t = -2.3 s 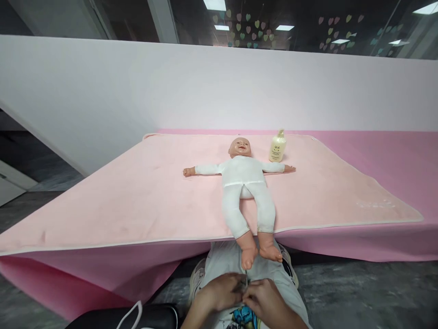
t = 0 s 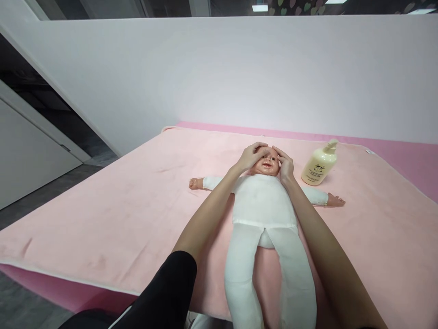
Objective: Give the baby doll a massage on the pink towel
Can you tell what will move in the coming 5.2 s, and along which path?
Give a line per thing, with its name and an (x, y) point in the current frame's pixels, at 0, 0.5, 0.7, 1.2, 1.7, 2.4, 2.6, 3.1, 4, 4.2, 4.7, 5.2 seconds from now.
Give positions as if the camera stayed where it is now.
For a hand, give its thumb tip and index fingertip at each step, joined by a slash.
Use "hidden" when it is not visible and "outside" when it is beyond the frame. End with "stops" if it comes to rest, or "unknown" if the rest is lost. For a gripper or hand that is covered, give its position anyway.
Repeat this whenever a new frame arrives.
left hand: (267, 150)/(268, 147) (260, 151)/(268, 146) (264, 149)/(269, 147) (261, 151)/(268, 146) (267, 153)/(268, 146) (257, 151)/(266, 147) (257, 151)/(266, 147) (266, 153)/(267, 146) (258, 152)/(266, 147) (258, 152)/(266, 147) (265, 152)/(267, 147) (259, 152)/(267, 147)

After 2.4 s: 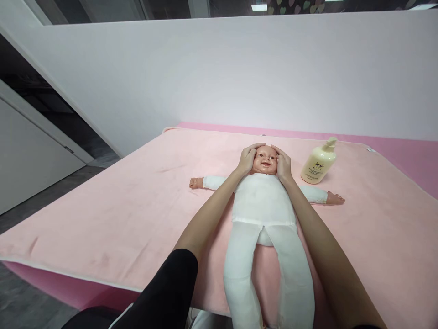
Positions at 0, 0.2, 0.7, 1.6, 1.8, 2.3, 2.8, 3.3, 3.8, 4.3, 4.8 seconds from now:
left hand: (255, 150)/(265, 146) (256, 151)/(265, 146) (265, 152)/(266, 145) (257, 151)/(265, 146) (257, 151)/(265, 146) (264, 151)/(266, 146) (258, 151)/(266, 146) (258, 151)/(265, 146) (258, 151)/(266, 146) (264, 151)/(266, 145) (262, 149)/(266, 146)

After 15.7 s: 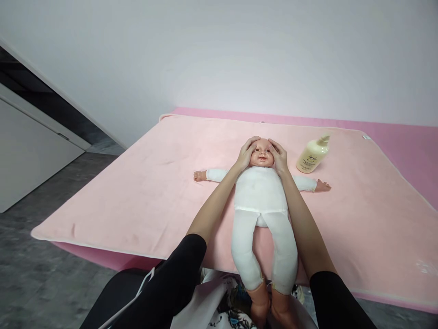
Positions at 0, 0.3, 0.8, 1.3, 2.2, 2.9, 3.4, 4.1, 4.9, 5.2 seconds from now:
left hand: (256, 144)/(260, 140) (257, 144)/(260, 139) (252, 145)/(259, 139) (259, 148)/(260, 138) (260, 163)/(260, 138) (261, 162)/(257, 136) (262, 162)/(257, 137) (251, 150)/(254, 138) (267, 153)/(281, 135) (310, 153)/(324, 143)
right hand: (269, 145)/(267, 140) (267, 146)/(268, 140) (271, 147)/(267, 140) (271, 145)/(267, 140) (263, 164)/(267, 139) (262, 162)/(265, 139) (265, 161)/(266, 139) (272, 160)/(270, 151) (353, 149)/(350, 130) (427, 134)/(393, 127)

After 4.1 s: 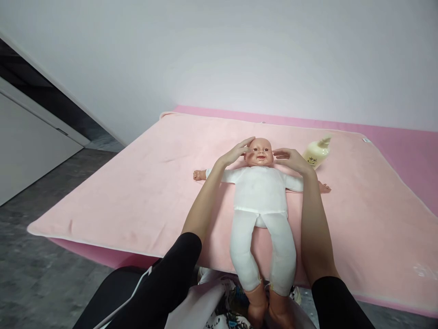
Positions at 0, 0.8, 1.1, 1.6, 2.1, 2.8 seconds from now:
left hand: (252, 151)/(255, 138) (269, 154)/(284, 136) (312, 154)/(325, 145) (310, 125)/(318, 129) unknown
right hand: (273, 161)/(271, 152) (354, 152)/(351, 133) (429, 138)/(394, 130) (335, 140)/(325, 134) (374, 129)/(354, 123) (253, 209)/(245, 210)

